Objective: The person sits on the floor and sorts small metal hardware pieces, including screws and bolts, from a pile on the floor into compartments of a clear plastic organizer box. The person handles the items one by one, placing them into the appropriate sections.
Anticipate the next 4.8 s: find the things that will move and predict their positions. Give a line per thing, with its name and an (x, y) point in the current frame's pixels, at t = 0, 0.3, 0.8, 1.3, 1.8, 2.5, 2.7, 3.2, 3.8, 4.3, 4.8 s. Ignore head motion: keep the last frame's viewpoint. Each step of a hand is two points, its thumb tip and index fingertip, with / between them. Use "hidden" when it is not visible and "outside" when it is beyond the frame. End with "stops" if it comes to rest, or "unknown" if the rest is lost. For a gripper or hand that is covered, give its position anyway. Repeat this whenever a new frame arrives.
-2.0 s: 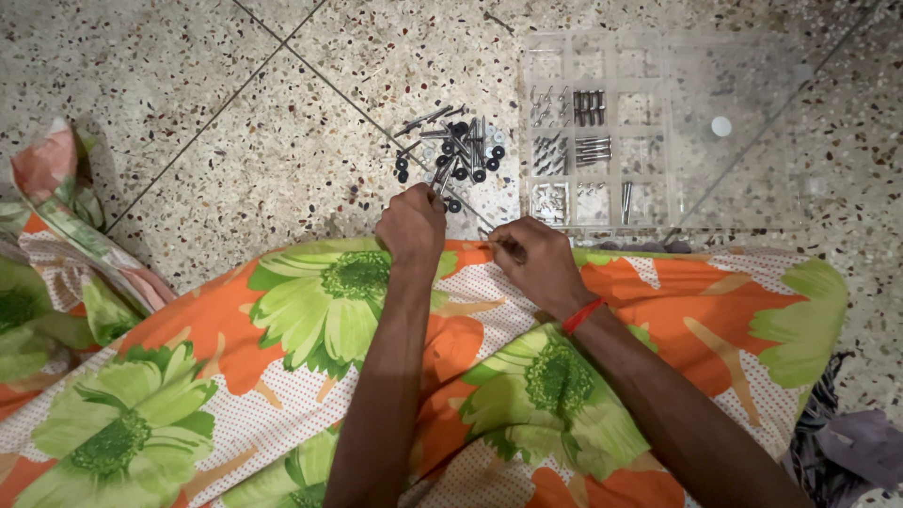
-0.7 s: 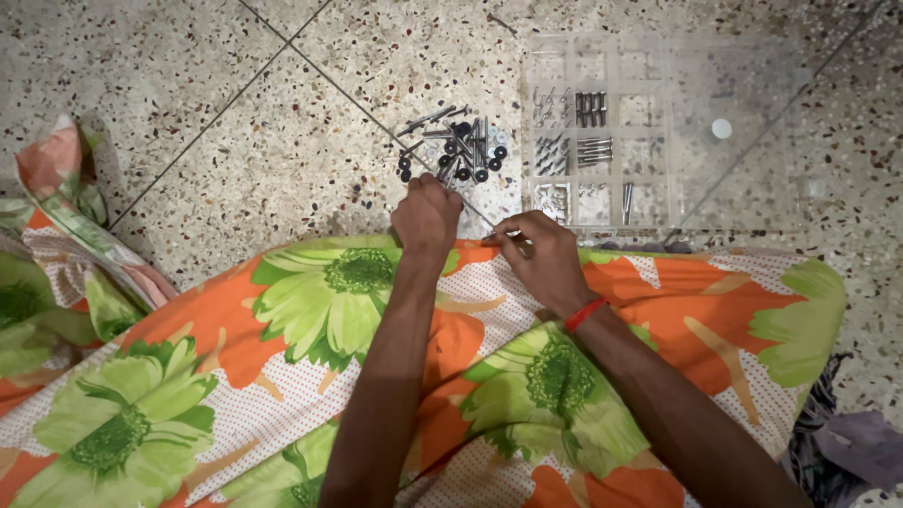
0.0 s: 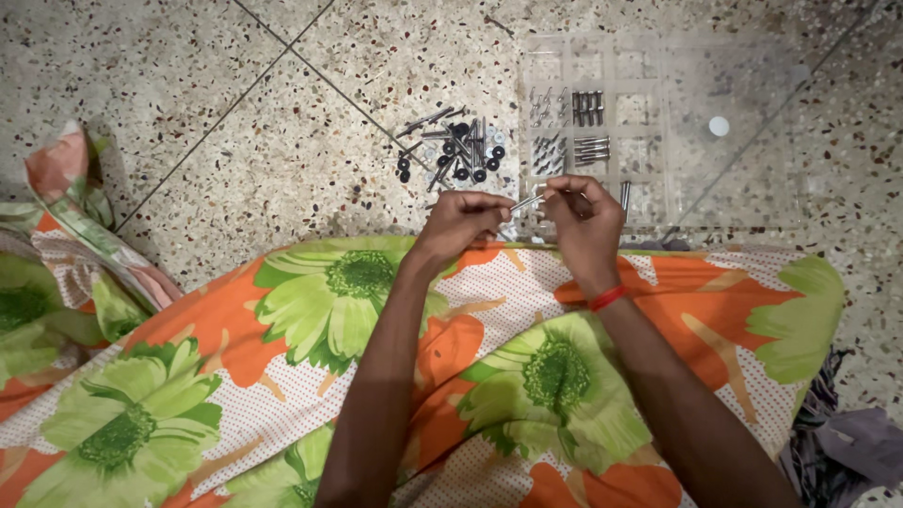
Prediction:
long silver screw: (567, 195) (570, 195) hidden hidden hidden hidden hidden hidden hidden (606, 213) hidden
long silver screw: (525, 203) (527, 204) (525, 209) (528, 204) (505, 205) (504, 212) (505, 216) (504, 218) (505, 213) (581, 201) (645, 197)
left hand: (503, 218)/(512, 208) (508, 221)/(513, 213) (508, 225)/(514, 220) (508, 223)/(511, 214) (499, 208)/(504, 187) (496, 209)/(507, 193) (498, 212)/(508, 197) (500, 211)/(503, 201) (500, 211)/(506, 195) stops
right hand: (552, 194)/(551, 184) (548, 193)/(549, 184) (538, 196)/(539, 178) (529, 205)/(536, 184) (523, 221)/(520, 203) (512, 234)/(508, 220) (514, 234)/(510, 221) (513, 234)/(509, 217) (509, 228)/(511, 216) (580, 205)/(583, 196) (653, 205)/(658, 196)

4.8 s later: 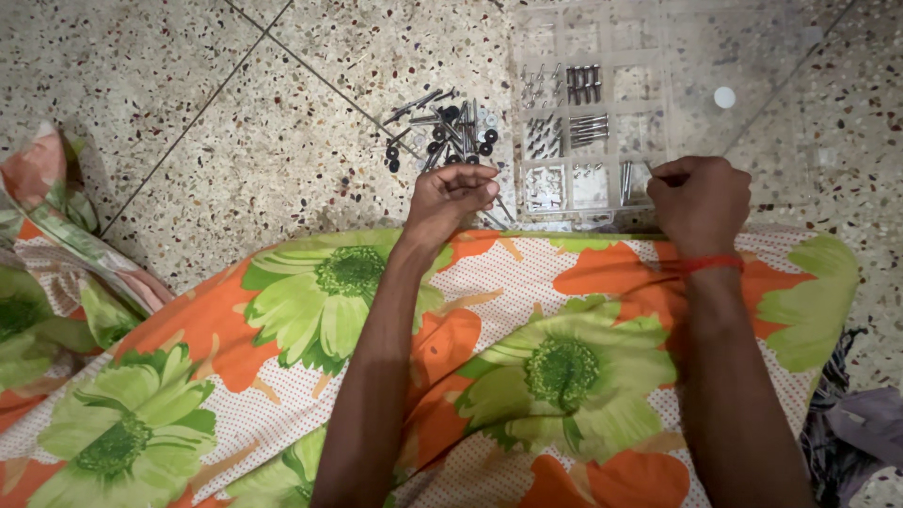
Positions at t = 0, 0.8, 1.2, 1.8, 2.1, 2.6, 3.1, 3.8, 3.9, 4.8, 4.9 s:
long silver screw: hidden hidden (653, 180) (543, 228) (546, 220) (564, 216) (606, 200) (660, 179) (660, 179) (656, 179) (649, 182)
long silver screw: (466, 189) (466, 188) (468, 191) (500, 211) (503, 212) (533, 208) (657, 181) (639, 184) stops
right hand: (657, 180)/(663, 170) (638, 184)/(646, 178) (630, 174)/(633, 163) (505, 226)/(509, 213) (510, 224)/(513, 211) (532, 215)/(530, 199) (659, 180)/(677, 166) (652, 186)/(657, 179) (650, 186)/(657, 178) (658, 188)/(647, 177) (664, 190)/(648, 176)

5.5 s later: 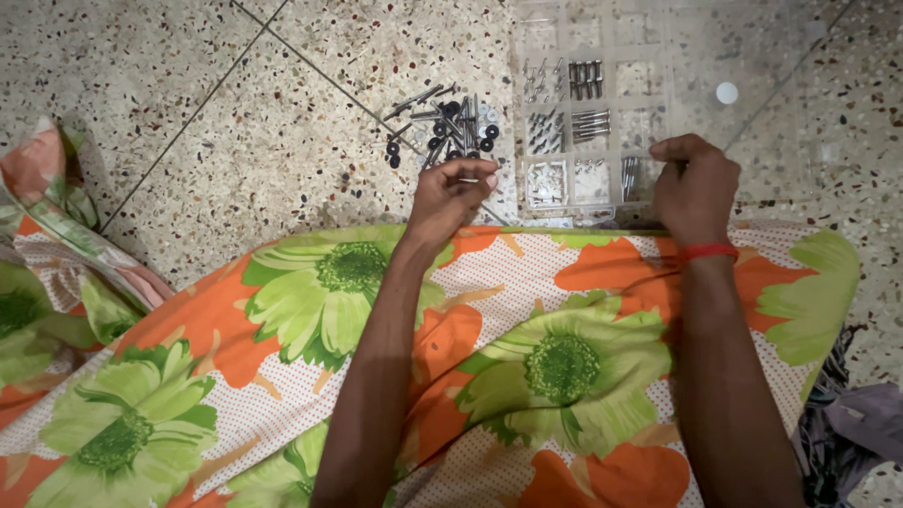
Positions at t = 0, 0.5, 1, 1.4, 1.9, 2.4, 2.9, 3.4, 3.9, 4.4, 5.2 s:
left hand: (492, 186)/(494, 170) (447, 158)/(461, 160) (456, 172)/(451, 175) (441, 194)/(442, 161) (385, 149)/(386, 135) (422, 141)/(432, 113) (428, 144)/(436, 118) (432, 143)/(435, 128) (429, 142)/(442, 125) (437, 142)/(442, 141) (449, 143)/(442, 144)
right hand: (673, 165)/(659, 148) (514, 217)/(506, 210) (463, 266)/(460, 234) (472, 237)/(464, 204) (454, 189)/(475, 146) (456, 177)/(472, 143) (459, 179)/(471, 152) (465, 180)/(476, 161) (466, 178)/(473, 156) (471, 182)/(469, 165) (474, 171)/(479, 169)

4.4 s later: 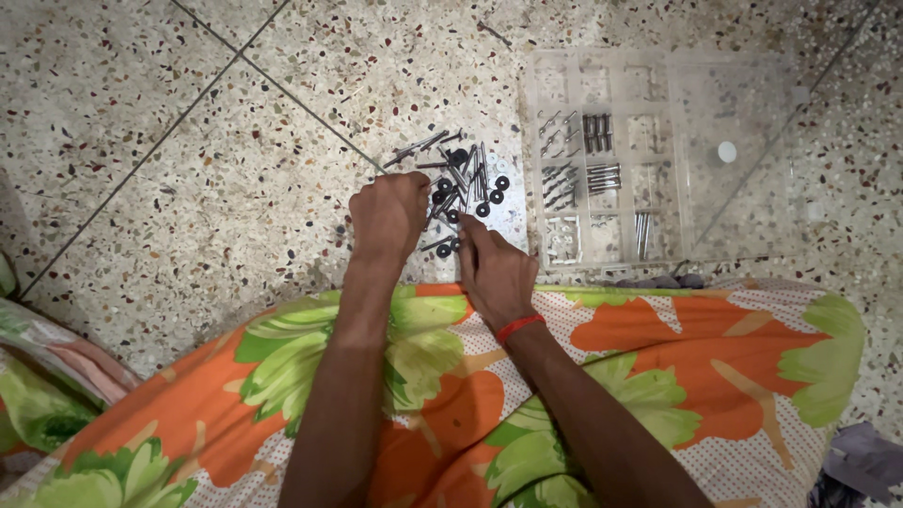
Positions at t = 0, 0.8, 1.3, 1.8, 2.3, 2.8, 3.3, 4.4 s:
thin silver screw: hidden hidden (417, 177) (426, 174) (422, 175) (427, 183) (434, 186) (473, 208)
left hand: (422, 189)/(425, 186) (435, 190)/(424, 189) (432, 177)/(421, 176) (445, 179)/(443, 179) (453, 178)/(451, 159) (453, 192)/(453, 181) (450, 195)/(450, 184) (474, 223)/(473, 206)
right hand: (465, 239)/(462, 219) (468, 227)/(472, 223) (459, 236)/(469, 230) (457, 230)/(471, 228) (466, 232)/(474, 231) (477, 221)/(484, 211) (468, 227)/(480, 223) (474, 218)/(484, 216)

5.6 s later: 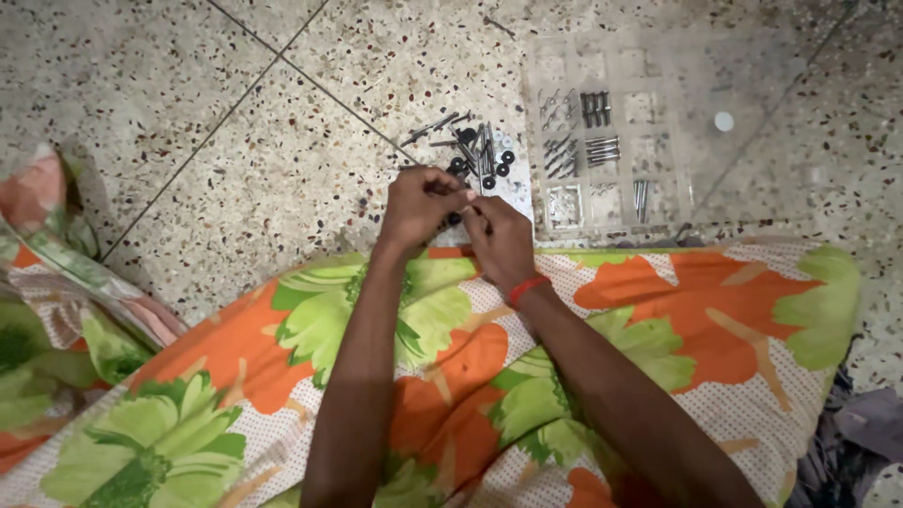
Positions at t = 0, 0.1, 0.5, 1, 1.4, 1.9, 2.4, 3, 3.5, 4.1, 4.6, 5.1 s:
thin silver screw: (467, 200) (470, 208) (477, 221) (519, 252) (524, 245) (530, 239) (654, 194) (643, 189) (632, 189) (629, 195) stops
left hand: (471, 195)/(463, 192) (468, 197)/(459, 195) (474, 224)/(472, 216) (505, 249)/(506, 237) stops
right hand: (466, 210)/(469, 204) (468, 213)/(468, 206) (488, 230)/(489, 219) (539, 266)/(536, 254) (542, 243)/(536, 233) (550, 230)/(546, 228) (664, 195)/(670, 184) (650, 189)/(678, 147) (645, 182)/(664, 142) (656, 184)/(669, 158) (639, 208)/(638, 199) (627, 208)/(621, 195)

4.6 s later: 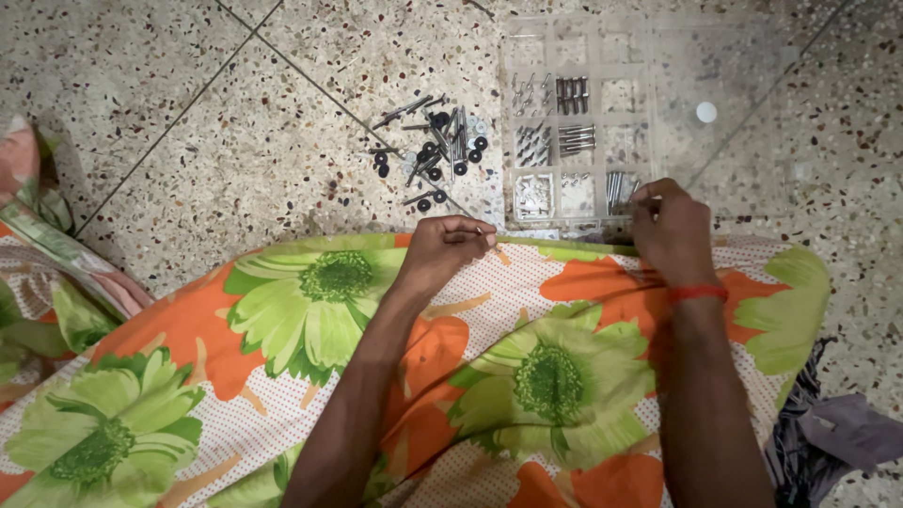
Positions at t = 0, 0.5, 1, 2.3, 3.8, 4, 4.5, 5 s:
slim silver screw: hidden hidden hidden (454, 161) (454, 188) (513, 206) (563, 198) (653, 192)
left hand: (491, 243)/(492, 234) (492, 242)/(493, 234) (477, 239)/(483, 219) (456, 175)/(456, 165) (470, 187)/(463, 183) (508, 209)/(506, 199) (528, 221)/(520, 216) (515, 204)/(512, 197)
right hand: (643, 205)/(642, 195) (631, 205)/(626, 191) (633, 200)/(626, 186) (580, 199)/(576, 188) (535, 221)/(531, 208) (542, 200)/(544, 177) (570, 195)/(572, 187) (664, 194)/(669, 186)

